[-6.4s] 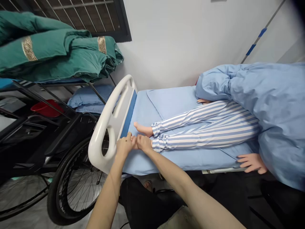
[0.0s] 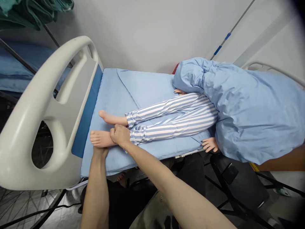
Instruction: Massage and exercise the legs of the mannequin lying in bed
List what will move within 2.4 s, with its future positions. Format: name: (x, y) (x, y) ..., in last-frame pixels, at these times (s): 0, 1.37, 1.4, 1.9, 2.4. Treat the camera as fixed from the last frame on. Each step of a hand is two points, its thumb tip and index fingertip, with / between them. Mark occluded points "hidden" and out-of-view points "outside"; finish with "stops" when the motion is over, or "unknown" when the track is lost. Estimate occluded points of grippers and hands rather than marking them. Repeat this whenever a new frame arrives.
right hand: (112, 128)/(115, 130) (166, 145)/(164, 145) stops

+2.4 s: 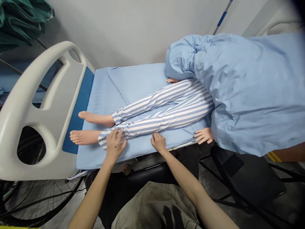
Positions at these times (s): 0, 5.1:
right hand: (154, 138)/(153, 138) (227, 170)/(231, 175)

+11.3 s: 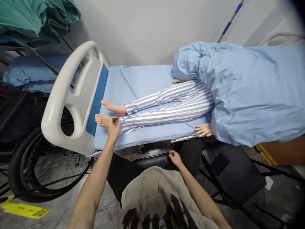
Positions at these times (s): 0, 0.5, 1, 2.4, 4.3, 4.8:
left hand: (120, 122)/(118, 119) (129, 105)/(128, 103) (129, 108)/(129, 104) (147, 173)/(148, 172) (112, 106)/(116, 107) (111, 110)/(102, 115)

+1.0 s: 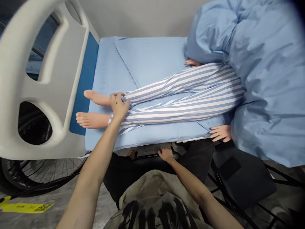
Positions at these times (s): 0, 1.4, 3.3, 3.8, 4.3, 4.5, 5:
mannequin leg in striped pajamas: (157, 90) (156, 94) (158, 88) (164, 85) stops
left hand: (126, 102)/(125, 96) (148, 184)/(149, 183) (101, 101)/(107, 101) (99, 106)/(88, 113) (114, 94)/(107, 90) (123, 77)/(125, 76) (132, 85)/(133, 86)
right hand: (159, 151)/(161, 151) (161, 154)/(161, 154) (161, 151)/(161, 152) (139, 148)/(135, 147) (127, 82)/(129, 85) (132, 74)/(135, 80) (147, 72)/(149, 77)

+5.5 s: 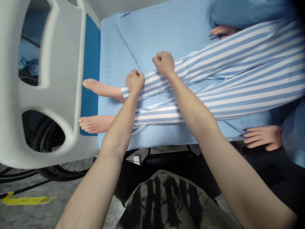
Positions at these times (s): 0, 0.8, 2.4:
left hand: (140, 75)/(140, 76) (180, 28)/(182, 33) (167, 45)/(168, 56)
right hand: (160, 51)/(159, 62) (181, 40)/(183, 46) (221, 40)/(226, 45)

